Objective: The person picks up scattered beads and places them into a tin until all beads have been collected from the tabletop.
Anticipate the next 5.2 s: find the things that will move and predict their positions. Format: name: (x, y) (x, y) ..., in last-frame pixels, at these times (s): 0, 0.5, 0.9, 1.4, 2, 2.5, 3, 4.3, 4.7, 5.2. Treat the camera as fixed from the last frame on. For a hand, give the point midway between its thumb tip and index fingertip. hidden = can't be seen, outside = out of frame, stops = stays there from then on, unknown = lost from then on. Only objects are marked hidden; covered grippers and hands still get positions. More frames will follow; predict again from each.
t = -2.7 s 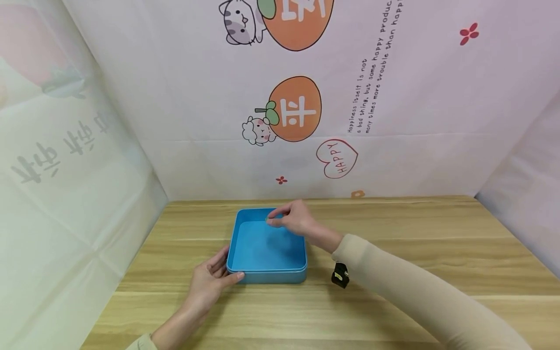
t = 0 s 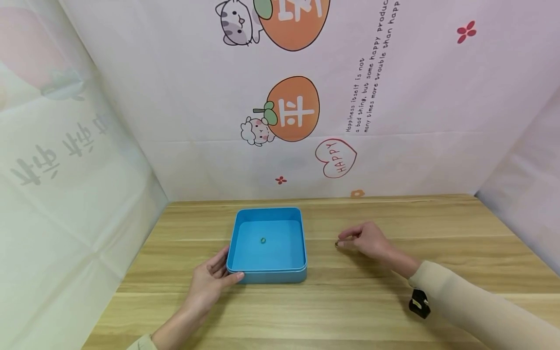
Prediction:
small dark glass bead: (337, 244) (337, 244) (336, 244) (335, 243) (336, 231) (328, 224) (317, 221) (277, 213) (268, 216) (262, 222)
right hand: (344, 242) (344, 244) (343, 245) (342, 244) (342, 233) (335, 226) (324, 223) (283, 214) (275, 216) (270, 223)

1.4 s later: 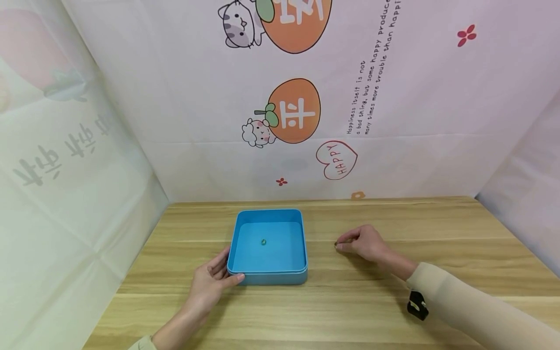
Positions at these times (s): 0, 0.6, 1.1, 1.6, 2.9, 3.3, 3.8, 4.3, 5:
small dark glass bead: (336, 245) (337, 233) (329, 226) (318, 222) (278, 214) (269, 217) (263, 224) (262, 227) hidden
right hand: (343, 245) (343, 234) (336, 228) (325, 224) (284, 215) (276, 217) (271, 224) (270, 227) unknown

